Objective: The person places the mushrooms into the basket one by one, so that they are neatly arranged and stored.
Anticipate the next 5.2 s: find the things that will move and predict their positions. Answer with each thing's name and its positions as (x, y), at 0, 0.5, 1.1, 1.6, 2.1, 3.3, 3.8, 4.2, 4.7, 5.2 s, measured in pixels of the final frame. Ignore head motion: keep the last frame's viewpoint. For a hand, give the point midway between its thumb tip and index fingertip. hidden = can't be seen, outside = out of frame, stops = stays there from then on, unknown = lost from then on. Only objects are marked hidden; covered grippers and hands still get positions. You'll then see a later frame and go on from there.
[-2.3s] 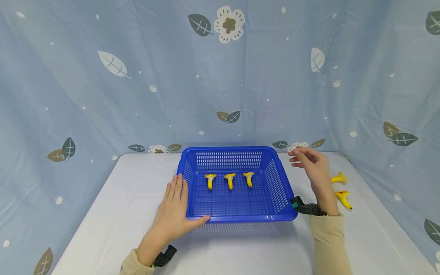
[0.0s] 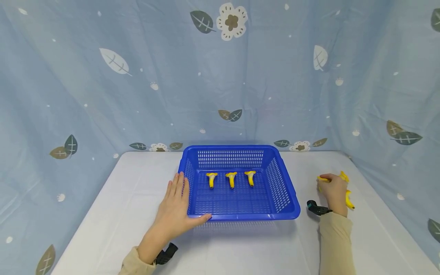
yellow chanterelle mushroom: (321, 181) (320, 182) (320, 177) (319, 169) (317, 162) (270, 145) (243, 152) (226, 163) (216, 178) (214, 193)
right hand: (322, 181) (321, 180) (321, 173) (322, 166) (319, 156) (271, 141) (241, 150) (224, 162) (215, 175) (211, 191)

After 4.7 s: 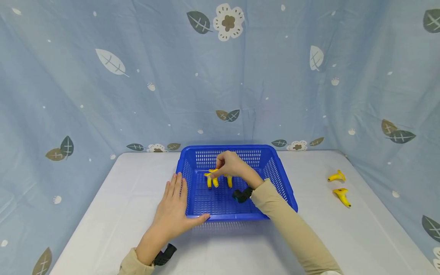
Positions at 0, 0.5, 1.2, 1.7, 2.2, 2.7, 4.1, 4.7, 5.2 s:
yellow chanterelle mushroom: (214, 178) (213, 193) (209, 200) stops
right hand: (213, 176) (210, 191) (203, 195) (204, 198) (206, 195) (218, 183) (302, 160) (343, 161) (345, 175)

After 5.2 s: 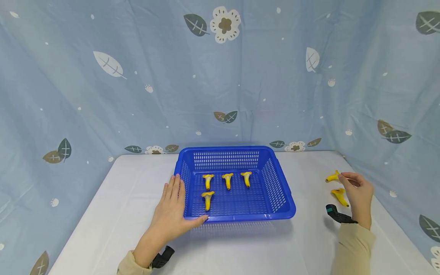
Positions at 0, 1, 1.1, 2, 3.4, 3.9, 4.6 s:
yellow chanterelle mushroom: (340, 196) (340, 196) (340, 196) (326, 181) (296, 161) (278, 157) (250, 158)
right hand: (342, 175) (339, 193) (339, 192) (323, 175) (292, 157) (273, 156) (245, 159)

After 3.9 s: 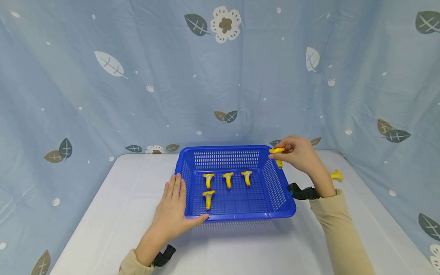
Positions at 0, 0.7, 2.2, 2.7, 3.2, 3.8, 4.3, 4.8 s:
yellow chanterelle mushroom: (278, 157) (251, 158) (231, 193) (230, 199) stops
right hand: (273, 155) (245, 158) (228, 190) (225, 197) (226, 199) (228, 191) (230, 178) (239, 171)

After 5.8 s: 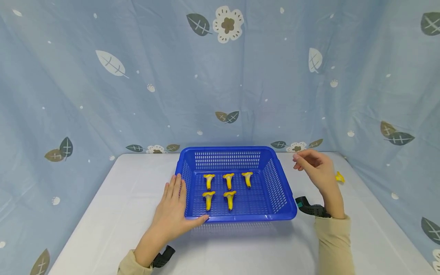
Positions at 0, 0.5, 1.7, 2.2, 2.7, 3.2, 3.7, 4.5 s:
yellow chanterelle mushroom: (339, 177) hidden (335, 178) (331, 178) (327, 172) (321, 163) (309, 154) (279, 157)
right hand: (296, 158) (326, 154) (338, 175) (337, 178) (333, 170) (327, 158) (313, 150) (280, 152)

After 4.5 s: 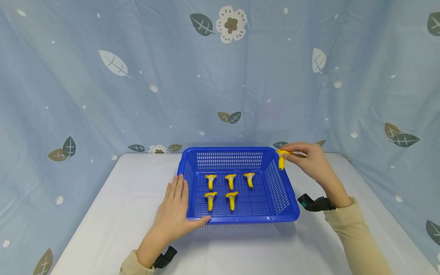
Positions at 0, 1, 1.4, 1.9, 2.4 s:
yellow chanterelle mushroom: (282, 158) (258, 182) (254, 193) (253, 198) (253, 199)
right hand: (283, 153) (258, 180) (253, 189) (251, 194) (251, 195)

